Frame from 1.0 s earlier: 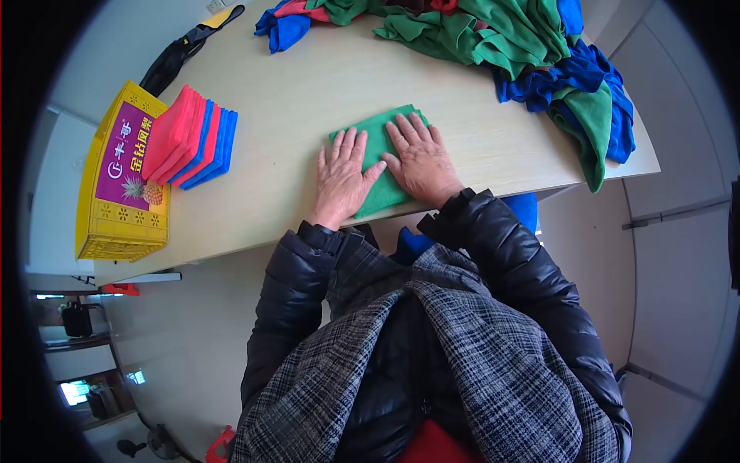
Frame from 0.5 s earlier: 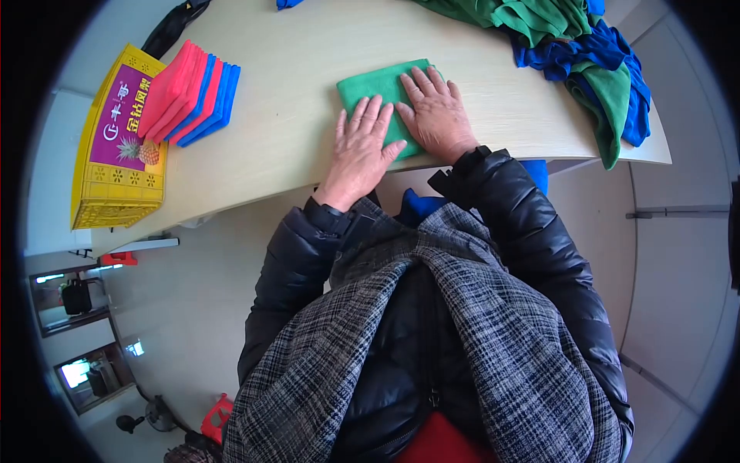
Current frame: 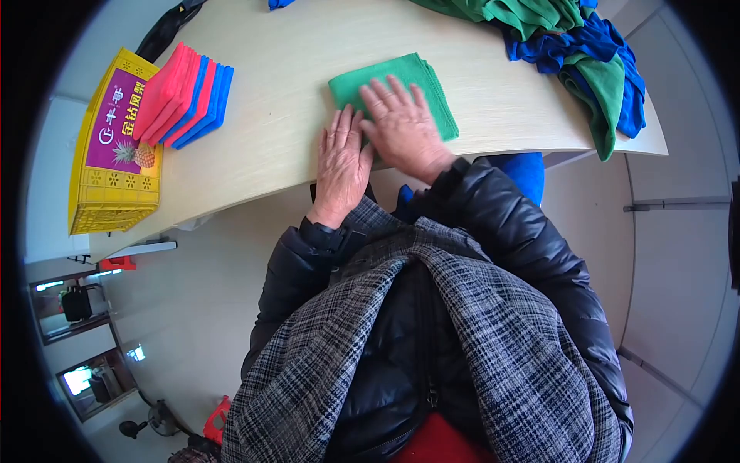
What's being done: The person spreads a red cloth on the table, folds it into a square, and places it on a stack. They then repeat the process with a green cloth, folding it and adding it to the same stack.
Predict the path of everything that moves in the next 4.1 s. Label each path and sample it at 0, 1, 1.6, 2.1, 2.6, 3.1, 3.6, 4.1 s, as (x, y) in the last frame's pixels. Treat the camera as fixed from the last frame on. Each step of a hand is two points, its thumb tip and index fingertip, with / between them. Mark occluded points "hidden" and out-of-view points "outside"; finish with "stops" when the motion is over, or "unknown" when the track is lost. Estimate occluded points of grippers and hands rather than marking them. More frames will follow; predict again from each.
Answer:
folded green cloth: (393, 106) (393, 106) (393, 106) (393, 106) (393, 106) (393, 106) (365, 117) (292, 144)
left hand: (374, 148)/(361, 115) (366, 162)/(353, 133) (363, 155)/(364, 135) (360, 165)/(363, 148) (350, 157)/(345, 145) (351, 118)/(323, 108) (341, 107)/(346, 104) (260, 152)/(267, 141)
right hand: (365, 122)/(367, 89) (396, 103)/(396, 74) (396, 105)/(398, 75) (406, 103)/(414, 73) (388, 98)/(393, 68) (386, 99)/(391, 70) (372, 115)/(373, 84) (380, 127)/(377, 100)

